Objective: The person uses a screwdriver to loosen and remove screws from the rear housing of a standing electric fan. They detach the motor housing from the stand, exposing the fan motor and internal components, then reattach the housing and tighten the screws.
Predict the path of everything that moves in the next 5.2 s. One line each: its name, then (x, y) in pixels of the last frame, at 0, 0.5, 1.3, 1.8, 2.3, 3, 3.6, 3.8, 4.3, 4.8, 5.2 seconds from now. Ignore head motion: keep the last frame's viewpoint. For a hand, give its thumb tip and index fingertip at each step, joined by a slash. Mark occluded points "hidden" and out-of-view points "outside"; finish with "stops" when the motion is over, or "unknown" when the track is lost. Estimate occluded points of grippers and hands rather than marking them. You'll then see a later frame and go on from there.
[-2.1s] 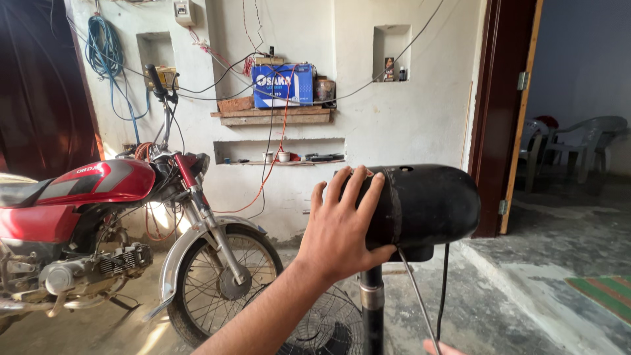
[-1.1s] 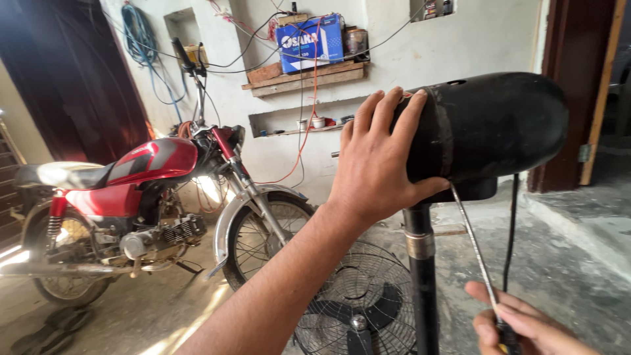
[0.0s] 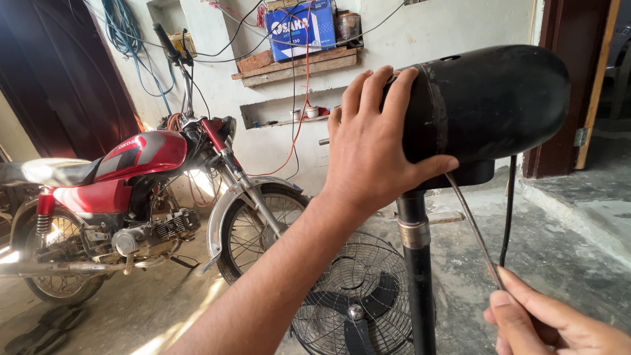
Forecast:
screwdriver with black and yellow handle: (491, 268) (487, 279) (483, 275) (480, 280) (486, 268) (485, 263) (490, 262) (491, 266) (496, 266) (506, 303) (504, 278)
left hand: (452, 167)/(408, 66) (448, 169)/(405, 71) (433, 176)/(406, 72) (430, 169)/(403, 76) (433, 165)/(403, 72) (426, 166)/(404, 69) (428, 169)/(408, 70) (433, 169)/(414, 69) (430, 173)/(413, 77) (434, 172)/(411, 78) (438, 172)/(412, 77)
right hand: (503, 306)/(496, 286) (519, 308)/(468, 278) (510, 322)/(494, 307) (503, 309)/(483, 287) (502, 312)/(494, 273) (504, 308)/(492, 277) (513, 309)/(504, 281) (518, 309)/(495, 284) (526, 310)/(510, 285) (535, 301)/(492, 291) (535, 306)/(498, 292)

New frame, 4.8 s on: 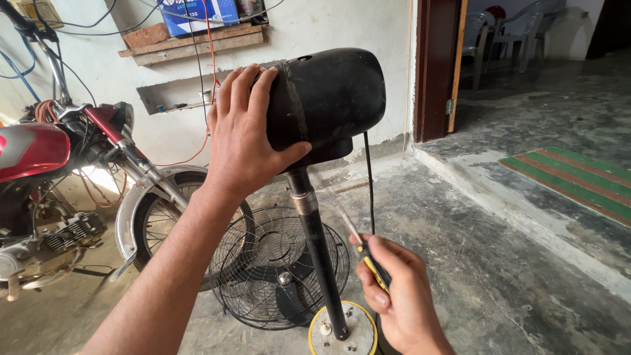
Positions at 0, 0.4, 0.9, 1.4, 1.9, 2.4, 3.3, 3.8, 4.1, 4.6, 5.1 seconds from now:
screwdriver with black and yellow handle: (362, 247) (359, 228) (361, 222) (353, 223) (380, 198) (335, 136) (347, 134) (356, 133) (370, 183) (365, 333) (366, 343)
black fan motor housing on stand: (311, 101) (310, 101) (316, 97) (316, 97) (317, 96) (317, 96) (319, 98) (322, 96) (325, 104) hidden hidden
small dark screw: hidden hidden hidden hidden hidden hidden (289, 154) (283, 160) (299, 212) (335, 337) (340, 352)
left hand: (304, 151)/(269, 69) (307, 150)/(269, 69) (309, 150)/(268, 67) (305, 150)/(267, 66) (306, 149)/(265, 64) (305, 149)/(264, 63) (301, 150)/(262, 66) (294, 151)/(264, 67) (291, 150)/(263, 75) (301, 264)/(299, 234) (311, 327)/(313, 306)
right hand: (377, 240)/(354, 240) (377, 244)/(358, 239) (368, 251)/(363, 236) (360, 256)/(360, 232) (345, 205)/(334, 219) (311, 143)/(308, 161) (313, 145)/(309, 161) (309, 152)/(311, 152) (325, 208)/(326, 212) (346, 336)/(353, 334) (356, 354)/(362, 347)

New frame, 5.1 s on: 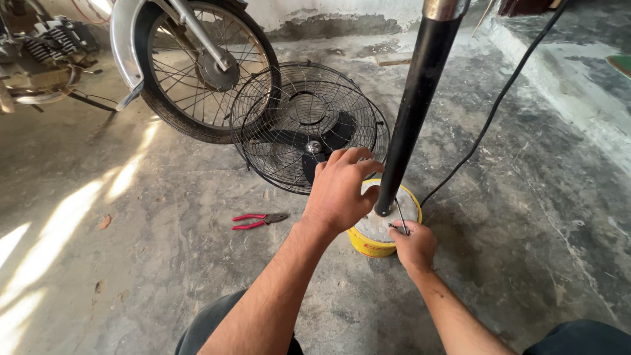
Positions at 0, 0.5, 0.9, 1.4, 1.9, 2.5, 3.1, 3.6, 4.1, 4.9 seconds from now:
screwdriver with black and yellow handle: (403, 222) (421, 222) (461, 149) outside outside outside outside outside outside hidden
left hand: (374, 194)/(381, 170) (376, 188)/(381, 167) (390, 147)/(391, 123) outside outside outside outside outside outside outside
right hand: (390, 229)/(397, 224) (405, 222)/(405, 221) (440, 144)/(425, 152) outside unknown

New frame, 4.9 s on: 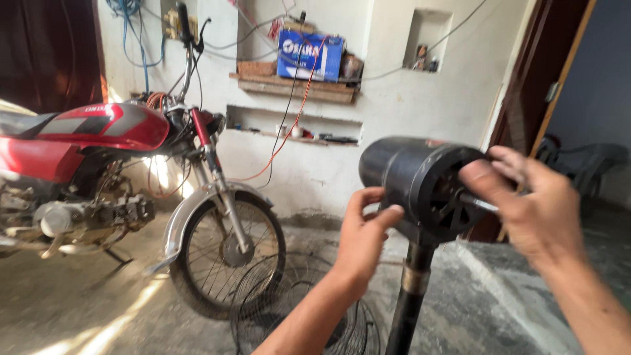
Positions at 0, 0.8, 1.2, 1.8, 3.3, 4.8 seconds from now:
screwdriver with black and yellow handle: (520, 148) (440, 152) (457, 150) (471, 170) (483, 176) (489, 187)
black fan motor housing on stand: (422, 182) (418, 177) (409, 186) (403, 189) (403, 187) (419, 186)
left hand: (398, 211)/(383, 192) (372, 173)/(361, 175) (370, 183)/(348, 179) (374, 239)/(357, 230) (376, 228)/(359, 225) (438, 223)/(379, 162)
right hand: (473, 175)/(497, 157) (419, 191)/(466, 159) (448, 209)/(465, 160) (464, 205)/(457, 154) (469, 206)/(463, 157) (480, 149)/(464, 202)

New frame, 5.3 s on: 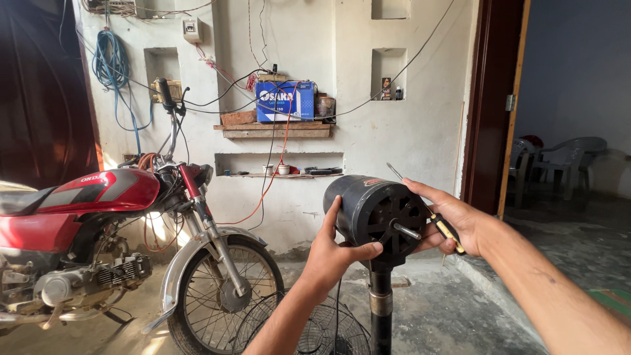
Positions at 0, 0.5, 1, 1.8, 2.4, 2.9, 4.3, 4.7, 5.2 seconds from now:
screwdriver with black and yellow handle: (429, 210) (429, 214) (428, 220) (436, 245) (439, 257) (425, 293) (442, 306) (463, 237) (463, 207)
black fan motor housing on stand: (377, 217) (380, 218) (382, 222) (380, 228) (381, 231) (394, 231) (399, 233) (409, 232) (401, 237)
left hand: (380, 250)/(335, 198) (370, 255)/(338, 199) (362, 259)/(338, 203) (366, 227)/(343, 207) (405, 219)/(358, 200) (398, 225)/(375, 196) (356, 260)/(381, 195) (379, 272)/(388, 190) (356, 267)/(392, 193)
right hand: (411, 181)/(410, 226) (410, 185)/(407, 228) (407, 187)/(406, 232) (419, 212)/(410, 243) (424, 236)/(413, 252) (374, 303)/(384, 299) (404, 300)/(401, 309) (424, 244)/(429, 249) (437, 222)/(450, 210)

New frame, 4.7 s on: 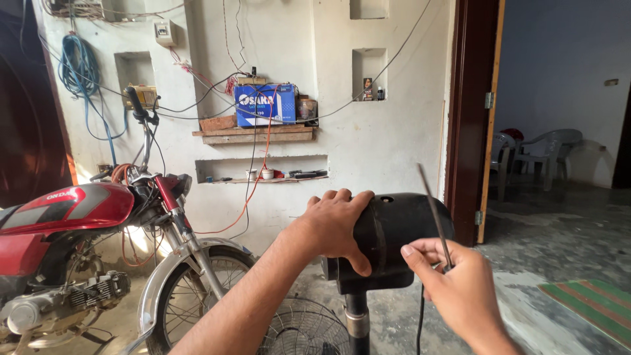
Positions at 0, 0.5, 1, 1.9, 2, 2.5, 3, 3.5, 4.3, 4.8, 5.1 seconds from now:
screwdriver with black and yellow handle: (442, 239) (440, 210) (391, 321) outside outside outside outside outside outside outside outside
black fan motor housing on stand: (389, 237) (381, 241) (378, 228) hidden hidden hidden hidden hidden hidden (380, 243) (380, 243)
left hand: (361, 279)/(367, 195) (338, 275)/(371, 199) (331, 292)/(339, 246) outside outside outside outside outside outside outside outside
right hand: (405, 248)/(410, 252) (415, 226)/(427, 213) outside/(373, 354) outside outside outside outside outside outside outside outside

